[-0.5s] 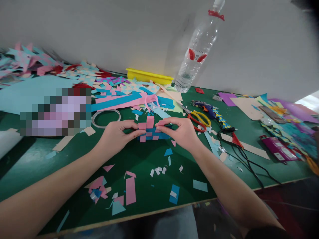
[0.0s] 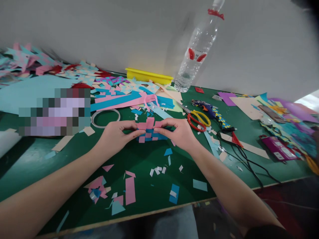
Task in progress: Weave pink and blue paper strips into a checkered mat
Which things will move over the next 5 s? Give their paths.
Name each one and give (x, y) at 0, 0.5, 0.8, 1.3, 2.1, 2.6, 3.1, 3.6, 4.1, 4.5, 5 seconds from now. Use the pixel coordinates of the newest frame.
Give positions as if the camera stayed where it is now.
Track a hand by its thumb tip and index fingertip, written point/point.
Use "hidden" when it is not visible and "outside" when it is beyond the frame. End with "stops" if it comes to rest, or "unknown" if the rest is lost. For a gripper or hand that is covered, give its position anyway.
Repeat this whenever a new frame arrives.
pink and blue woven paper mat: (150, 131) (152, 134) (152, 134) (150, 132) (147, 126) (145, 118) (144, 118) (143, 116) (138, 118) (144, 117) (148, 126)
left hand: (144, 131)/(141, 132) (147, 136)/(145, 134) (146, 133)/(145, 133) (144, 131)/(143, 130) (144, 129)/(140, 134) (147, 134)/(144, 130) (146, 132)/(143, 133) (147, 131)/(143, 127) (147, 132)/(142, 130) (145, 130)/(143, 122) (143, 127)/(141, 123)
right hand: (154, 130)/(155, 130) (153, 133)/(155, 134) (153, 132)/(156, 134) (152, 134)/(155, 127) (154, 134)/(155, 122) (156, 131)/(157, 132) (156, 130)/(159, 132) (157, 130)/(157, 130) (152, 133)/(153, 136) (159, 127)/(159, 127) (160, 123)/(163, 127)

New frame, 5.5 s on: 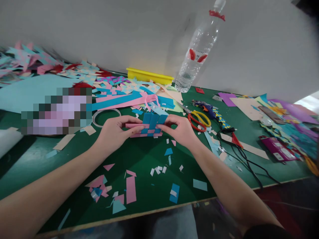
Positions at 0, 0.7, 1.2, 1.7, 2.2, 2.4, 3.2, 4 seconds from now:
pink and blue woven paper mat: (149, 127) (149, 127) (150, 127) (149, 126) (151, 119) (150, 119) (149, 126) (154, 124)
left hand: (144, 126)/(142, 125) (141, 125)/(143, 123) (141, 126)/(141, 125) (144, 131)/(142, 123) (143, 128)/(132, 98) (147, 129)/(144, 120) (145, 129)/(145, 126) (148, 136)/(143, 138)
right hand: (158, 126)/(163, 130) (157, 127)/(160, 132) (159, 126)/(158, 130) (157, 131)/(159, 109) (161, 121)/(162, 120) (160, 121)/(160, 120) (153, 129)/(152, 126) (159, 123)/(158, 125)

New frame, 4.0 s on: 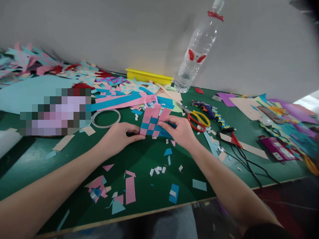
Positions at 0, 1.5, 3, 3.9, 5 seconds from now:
pink and blue woven paper mat: (154, 124) (156, 135) (163, 134) (163, 134) (165, 133)
left hand: (147, 136)/(142, 138) (149, 140)/(147, 139) (152, 142)/(152, 119) (150, 142)/(145, 142) (148, 137)/(150, 134)
right hand: (158, 123)/(157, 126) (149, 141)/(153, 131) (157, 130)/(158, 130) (157, 131)/(160, 125) (159, 129)/(162, 127)

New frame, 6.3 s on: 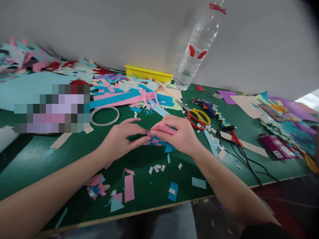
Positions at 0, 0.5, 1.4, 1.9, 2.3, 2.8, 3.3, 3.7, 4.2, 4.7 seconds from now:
pink and blue woven paper mat: (161, 136) (160, 138) (164, 132) (166, 132) (165, 133) (165, 133) (165, 134) (162, 138) (147, 115) (147, 117)
left hand: (150, 138)/(149, 138) (147, 137)/(147, 143) (143, 135)/(153, 128) (144, 135)/(152, 127) (145, 135)/(152, 128) (143, 135)/(150, 131) (146, 135)/(150, 131) (152, 146)/(148, 143) (139, 123)/(136, 128) (139, 121)/(138, 124)
right hand: (151, 134)/(151, 133) (147, 137)/(148, 136) (158, 123)/(160, 124) (156, 125)/(160, 129) (158, 123)/(162, 126) (158, 123)/(161, 126) (157, 127)/(158, 127) (154, 130)/(155, 130) (155, 126)/(159, 107) (153, 126)/(155, 126)

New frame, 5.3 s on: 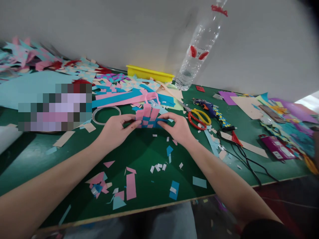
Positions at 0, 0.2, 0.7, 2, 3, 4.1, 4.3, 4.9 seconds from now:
left hand: (141, 122)/(141, 122) (140, 121)/(141, 115) (141, 122)/(142, 120) (140, 125)/(141, 118) (141, 125)/(143, 123) (137, 121)/(144, 113) (137, 122)/(145, 116) (139, 123)/(141, 121)
right hand: (159, 122)/(157, 120) (159, 123)/(159, 115) (156, 127)/(157, 127) (159, 124)/(155, 124) (159, 124)/(157, 121) (160, 123)/(159, 122) stops

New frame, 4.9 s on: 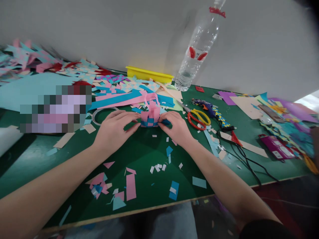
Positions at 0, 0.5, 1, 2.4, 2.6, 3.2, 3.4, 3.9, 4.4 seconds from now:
pink and blue woven paper mat: (151, 118) (149, 121) (150, 121) (156, 134) (159, 141) stops
left hand: (139, 123)/(141, 121) (143, 125)/(141, 118) (140, 124)/(142, 123) (147, 130)/(149, 128) (151, 134)/(151, 133) (151, 136)/(152, 124) (149, 132)/(151, 126) (151, 131)/(151, 122) (152, 133)/(155, 128)
right hand: (160, 123)/(160, 124) (159, 125)/(158, 123) (157, 125)/(155, 124) (150, 132)/(155, 130) (151, 132)/(154, 133) (157, 122)/(162, 128) (156, 122)/(163, 130) (154, 122)/(159, 128) (154, 123)/(159, 127)

